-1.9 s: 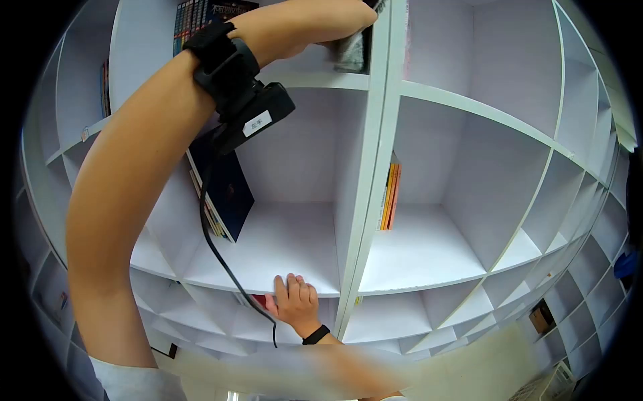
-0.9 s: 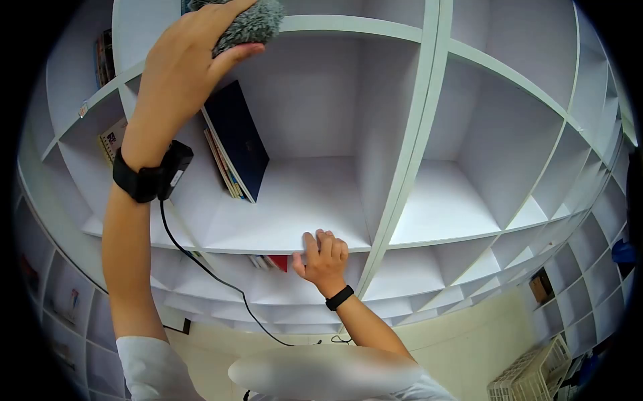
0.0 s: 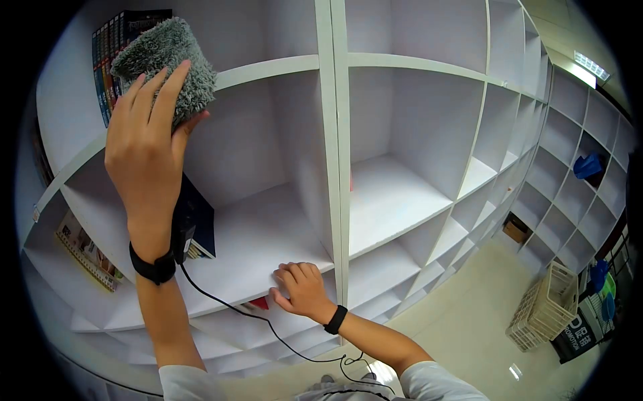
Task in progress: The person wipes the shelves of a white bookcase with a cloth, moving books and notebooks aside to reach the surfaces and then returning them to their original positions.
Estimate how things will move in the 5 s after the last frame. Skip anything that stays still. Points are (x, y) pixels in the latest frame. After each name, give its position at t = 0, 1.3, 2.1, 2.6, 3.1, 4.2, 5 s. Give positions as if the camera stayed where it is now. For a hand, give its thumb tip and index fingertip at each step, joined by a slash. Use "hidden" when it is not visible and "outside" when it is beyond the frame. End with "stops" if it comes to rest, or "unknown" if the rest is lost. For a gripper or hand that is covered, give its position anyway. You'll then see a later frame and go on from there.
grey fluffy cleaning cloth: (169, 68) (456, 54) (479, 14) (482, 54) (463, 65) hidden (360, 66)
left hand: (194, 108)/(188, 61) (463, 80)/(458, 54) (491, 18)/outside (487, 44)/(480, 42) (458, 59)/(449, 58) outside (344, 113)/(369, 85)
right hand: (275, 286)/(280, 269) (448, 194)/(450, 189) stops

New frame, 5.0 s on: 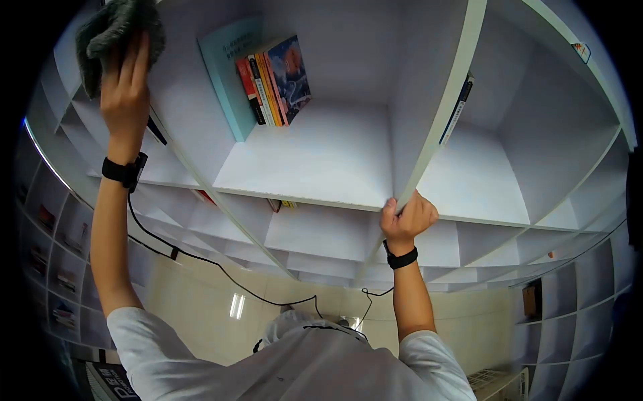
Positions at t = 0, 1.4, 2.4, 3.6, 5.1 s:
grey fluffy cleaning cloth: (116, 35) (322, 140) (399, 59) (388, 267) (452, 187)
left hand: (132, 66)/(150, 30) (316, 160)/(336, 142) (399, 46)/(399, 33) (353, 270)/(381, 247) (402, 197)/(394, 181)
right hand: (394, 196)/(408, 182) (394, 197)/(409, 181) (394, 197)/(413, 181) (392, 288)/(401, 277) (460, 197)/(460, 175)

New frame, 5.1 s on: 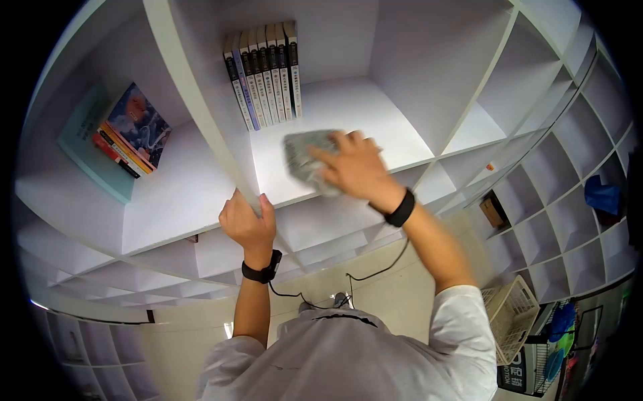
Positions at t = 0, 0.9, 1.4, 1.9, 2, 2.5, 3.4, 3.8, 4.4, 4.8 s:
grey fluffy cleaning cloth: (311, 160) (270, 170) (266, 145) outside outside outside outside (463, 2) (394, 22) outside
left hand: (261, 194)/(245, 184) (261, 195)/(240, 179) (264, 195)/(242, 181) (264, 198)/(244, 184) (264, 198)/(246, 186) (264, 196)/(255, 199) (265, 196)/(254, 198) (264, 198)/(246, 184) (264, 198)/(245, 184) (263, 201)/(246, 191)
right hand: (324, 167)/(317, 143) (292, 179)/(274, 153) (274, 149)/(256, 113) (234, 11)/outside (249, 1)/outside outside outside (462, 22)/(462, 13) (396, 35)/(394, 23) (354, 2)/outside

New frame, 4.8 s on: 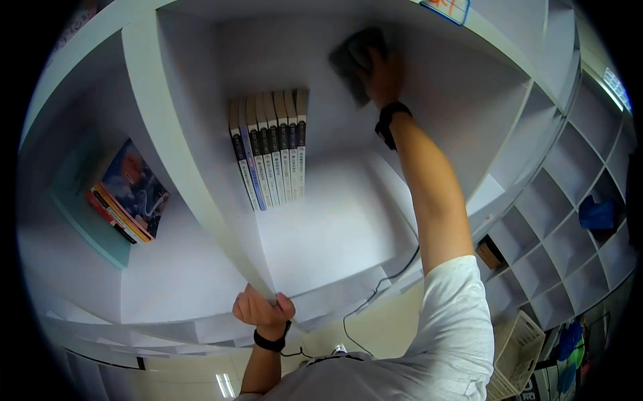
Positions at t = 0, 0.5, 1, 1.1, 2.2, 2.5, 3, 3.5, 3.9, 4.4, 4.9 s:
grey fluffy cleaning cloth: (357, 60) (361, 97) (418, 51) (439, 56) (364, 54) (239, 50) (354, 85) (351, 168) (343, 225) (306, 265) (419, 239)
left hand: (277, 291)/(257, 279) (279, 289)/(265, 282) (278, 291)/(255, 275) (278, 290)/(256, 275) (278, 290)/(256, 275) (278, 291)/(254, 273) (278, 289)/(252, 272) (276, 284)/(253, 266) (277, 285)/(253, 269) (279, 286)/(254, 268) (260, 291)/(246, 287)
right hand: (362, 67)/(367, 47) (358, 106)/(359, 93) (417, 34)/(405, 21) (464, 49)/(445, 27) (312, 55)/(307, 24) (254, 50)/(245, 31) (361, 83)/(361, 63) (344, 164)/(356, 145) (336, 230)/(353, 207) (303, 279)/(297, 246) (426, 249)/(428, 240)

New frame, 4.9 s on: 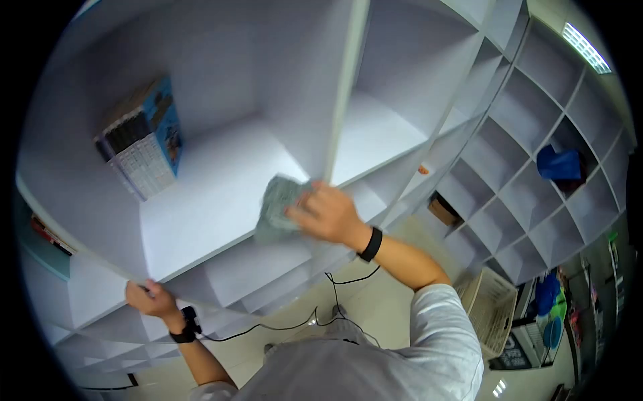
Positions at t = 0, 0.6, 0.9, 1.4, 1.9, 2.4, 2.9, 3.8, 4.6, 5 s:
grey fluffy cleaning cloth: (281, 206) (346, 152) (399, 130) (440, 56) (385, 14) (352, 36) (354, 40) (315, 13) (242, 75) (263, 134)
left hand: (142, 278)/(133, 275) (320, 176)/(302, 155) (315, 170)/(298, 149) (315, 169)/(296, 156) (307, 172)/(293, 167) (300, 177)/(289, 174) (309, 171)/(298, 169) (292, 175)/(280, 177) (309, 171)/(297, 177) (309, 171)/(294, 170)
right hand: (295, 217)/(293, 206) (346, 169)/(343, 148) (394, 135)/(392, 124) (431, 60)/(430, 49) (376, 21)/(381, 8) (347, 44)/(356, 35) (357, 33)/(354, 46) (317, 36)/(314, 13) (235, 80)/(236, 59) (269, 138)/(265, 133)

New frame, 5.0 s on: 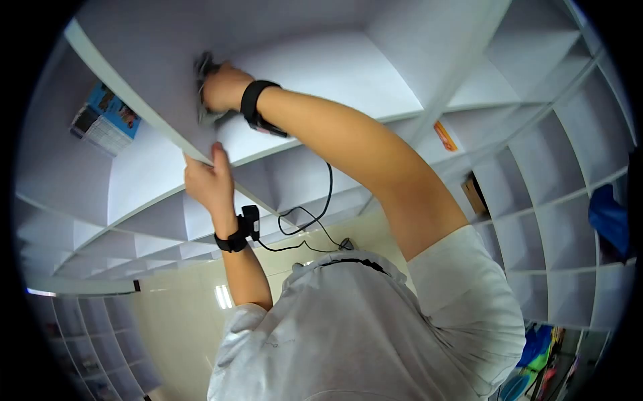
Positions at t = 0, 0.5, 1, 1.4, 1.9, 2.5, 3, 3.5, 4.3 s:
grey fluffy cleaning cloth: (209, 88) (324, 88) (343, 45) (236, 89) (352, 100) (376, 156) (369, 159) (403, 127) hidden
left hand: (219, 141)/(204, 138) (220, 144)/(211, 143) (219, 146)/(213, 145) (222, 160)/(209, 142) (225, 147)/(213, 142) (220, 148)/(215, 148) (217, 146)/(215, 149) (219, 146)/(214, 147) (212, 155)/(209, 158)
right hand: (213, 93)/(216, 86) (337, 96)/(326, 73) (347, 37)/(342, 32) (232, 106)/(231, 85) (359, 140)/(347, 99) (373, 165)/(370, 150) (366, 163)/(366, 153) (393, 105)/(382, 93) (327, 134)/(329, 129)

